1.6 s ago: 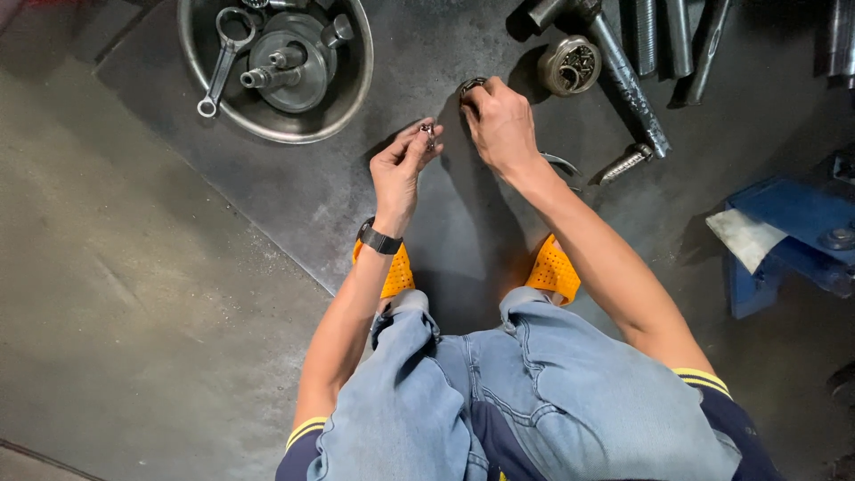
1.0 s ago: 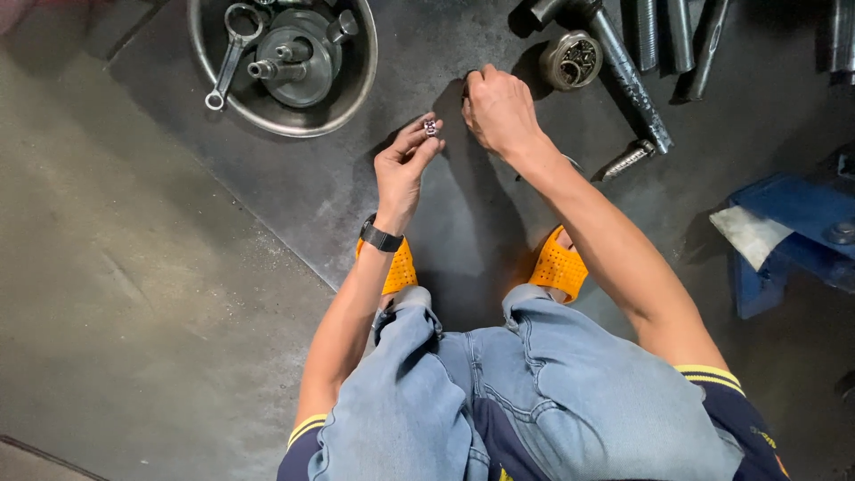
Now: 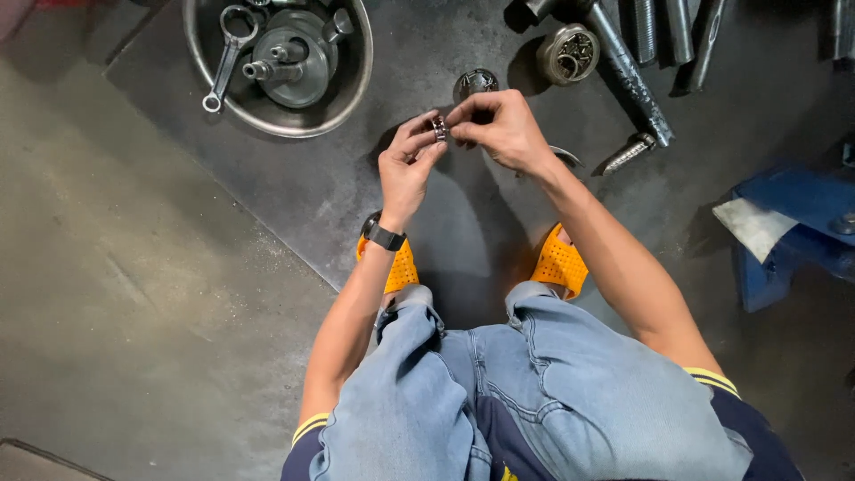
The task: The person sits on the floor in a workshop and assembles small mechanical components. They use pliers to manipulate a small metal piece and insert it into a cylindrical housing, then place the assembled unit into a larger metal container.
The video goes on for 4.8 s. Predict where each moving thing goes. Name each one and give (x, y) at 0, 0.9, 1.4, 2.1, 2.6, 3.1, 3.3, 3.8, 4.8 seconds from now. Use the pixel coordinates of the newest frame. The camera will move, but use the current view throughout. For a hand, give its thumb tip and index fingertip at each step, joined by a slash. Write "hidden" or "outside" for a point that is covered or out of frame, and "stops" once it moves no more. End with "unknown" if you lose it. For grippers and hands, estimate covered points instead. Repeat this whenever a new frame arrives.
small needle bearing cage: (438, 128) (453, 132) (458, 131) (453, 123) (455, 121) (431, 112) (420, 105) (437, 119) (436, 120)
metal pliers: (561, 155) (531, 155) (493, 142) (486, 140) (488, 142) (488, 147) (488, 170) stops
left hand: (444, 143)/(445, 136) (450, 136)/(458, 129) (453, 130)/(461, 129) (445, 124)/(455, 128) (449, 122)/(454, 132) (429, 113)/(436, 121) (427, 113)/(429, 123) (432, 125)/(440, 119) (435, 131)/(440, 119)
right hand: (451, 130)/(448, 124) (524, 187)/(536, 166) (498, 157)/(510, 154) (491, 152)/(502, 149) (494, 151)/(504, 150) (501, 163)/(507, 150) (491, 170)/(497, 145) (494, 91)/(494, 91) (487, 97)/(489, 87)

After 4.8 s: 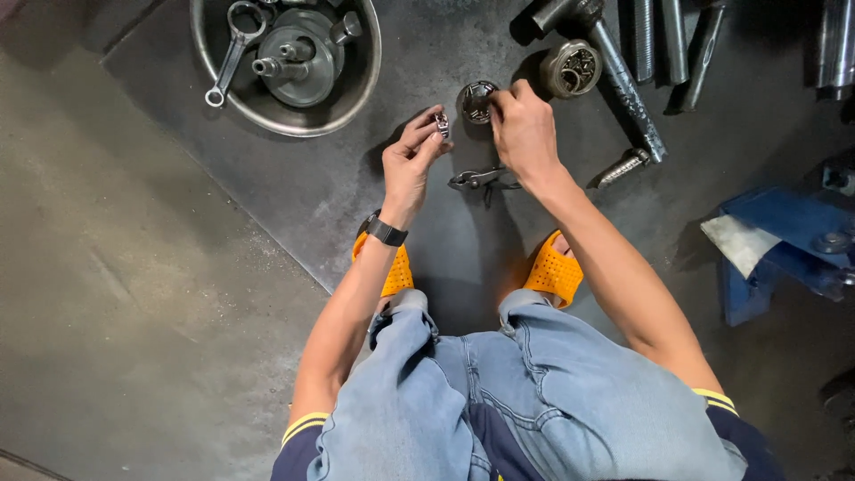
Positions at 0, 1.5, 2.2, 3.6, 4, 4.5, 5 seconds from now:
small needle bearing cage: (442, 126) (454, 128) (438, 122) (440, 122) (445, 127) (458, 132) (453, 129)
metal pliers: (486, 178) (486, 178) (486, 178) (486, 178) (486, 178) (486, 178) (518, 168)
left hand: (440, 137)/(446, 125) (453, 141)/(459, 133) (442, 138)/(442, 127) (444, 137)/(446, 126) (452, 141)/(451, 128) (461, 148)/(463, 140) (449, 131)/(457, 131)
right hand: (492, 105)/(494, 96) (460, 130)/(471, 113) (479, 109)/(485, 102) (487, 111)/(494, 110) (480, 115)/(476, 111) (462, 143)/(476, 126) (498, 187)/(526, 192)

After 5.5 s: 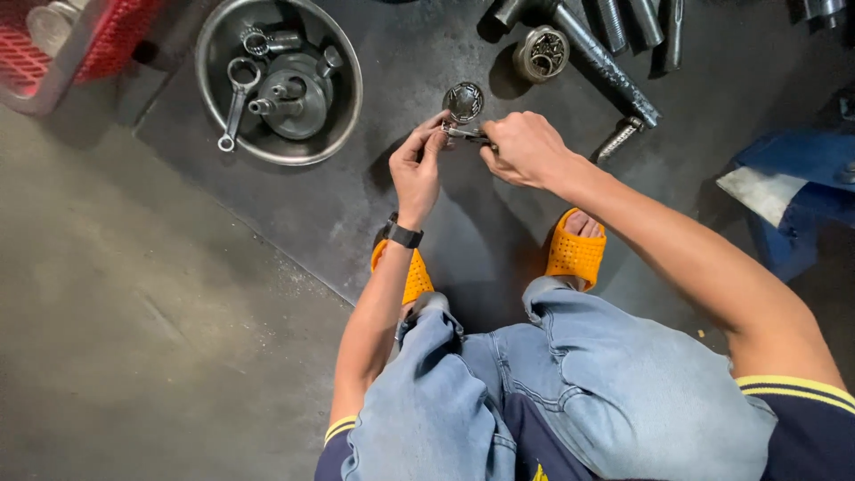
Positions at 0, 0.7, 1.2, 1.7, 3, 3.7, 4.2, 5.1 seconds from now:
small needle bearing cage: (446, 131) (439, 132) (438, 132) hidden (429, 130) (422, 125) (418, 129) (436, 131)
metal pliers: (478, 136) (470, 142) (471, 146) (480, 180) stops
left hand: (441, 133)/(450, 131) (431, 134)/(440, 140) (434, 133)/(439, 147) (411, 132)/(418, 147) (432, 143)/(435, 133) (426, 138)/(429, 131) (421, 138)/(424, 133) (437, 142)/(441, 136)
right hand: (489, 152)/(504, 150) (485, 150)/(496, 151) (489, 155)/(496, 153) (482, 153)/(486, 142) (455, 111)/(449, 109) (458, 127)/(470, 78) (456, 125)/(462, 86) (454, 129)/(449, 128)

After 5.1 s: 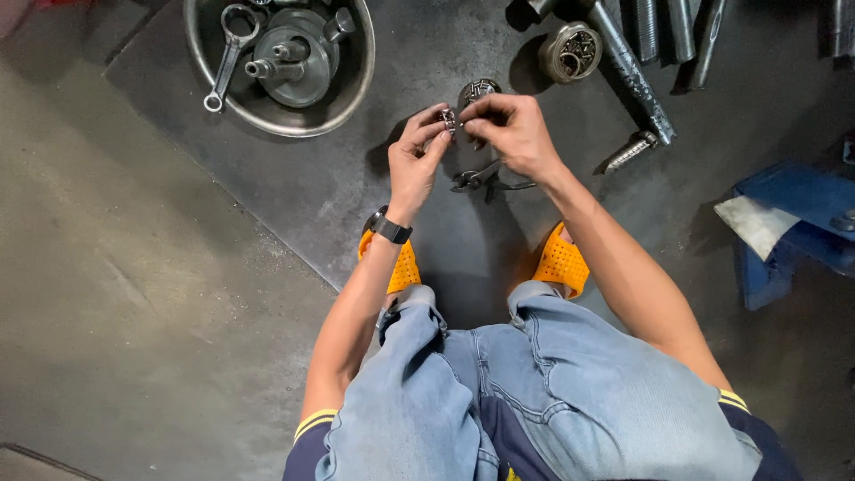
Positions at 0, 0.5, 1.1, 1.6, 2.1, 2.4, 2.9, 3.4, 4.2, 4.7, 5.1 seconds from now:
metal pliers: (488, 178) (488, 178) (488, 178) (488, 178) (488, 178) (488, 178) (488, 178) (488, 178) (494, 176) (473, 128) (472, 131)
left hand: (449, 132)/(454, 127) (455, 139)/(459, 128) (441, 134)/(446, 126) (443, 132)/(443, 122) (453, 137)/(457, 129) (448, 134)/(449, 120) (450, 135)/(446, 121) (458, 143)/(463, 136) (434, 121)/(444, 118) stops
right hand: (469, 122)/(463, 119) (461, 130)/(467, 117) (470, 101)/(478, 90) (481, 103)/(486, 101) (451, 124)/(462, 118) (480, 99)/(484, 93) (486, 111)/(494, 108) (453, 131)/(468, 124) (474, 183)/(506, 190) (481, 139)/(497, 132) (480, 147)/(492, 142)

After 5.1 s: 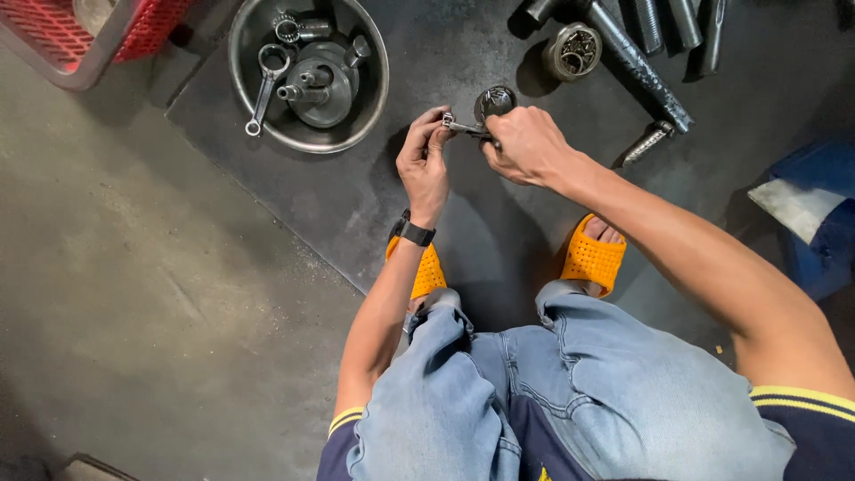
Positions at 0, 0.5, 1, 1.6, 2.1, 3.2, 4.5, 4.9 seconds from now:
small needle bearing cage: (448, 119) (442, 118) (421, 119) (431, 121) (441, 120) (450, 116) (425, 143) (458, 108)
metal pliers: (481, 132) (476, 135) (479, 148) (483, 192) (483, 192) (493, 180) (672, 85) (742, 73)
left hand: (439, 126)/(449, 120) (435, 123)/(445, 129) (416, 122)/(427, 127) (434, 136)/(434, 127) (442, 132)/(446, 117) (448, 122)/(452, 110) (407, 120)/(431, 124) (494, 128)/(488, 92)
right hand: (491, 147)/(502, 142) (491, 145)/(501, 143) (500, 165)/(494, 140) (494, 101)/(504, 101) (492, 107)/(500, 105) (493, 197)/(513, 188) (659, 81)/(661, 81) (687, 89)/(694, 79)

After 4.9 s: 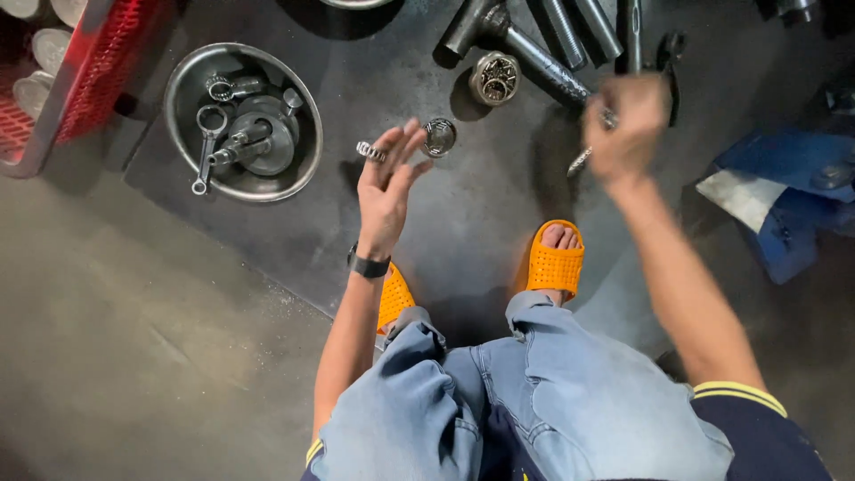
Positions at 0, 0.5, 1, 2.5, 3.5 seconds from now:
small needle bearing cage: (371, 151) (447, 93) (465, 80) (485, 123) (483, 123)
small round jar lid holding needle rollers: (437, 136) (483, 144) (534, 152) (520, 126) (517, 124)
small round jar of metal parts: (494, 79) (494, 79) (491, 79) (500, 128) (500, 127)
left hand: (409, 165)/(399, 131) (486, 124)/(456, 49) (490, 111)/(475, 53) (496, 151)/(503, 95) (501, 157)/(505, 97)
right hand: (597, 101)/(602, 92) (439, 161)/(447, 123) (517, 164)/(544, 125) (520, 153)/(525, 91) (514, 148)/(538, 102)

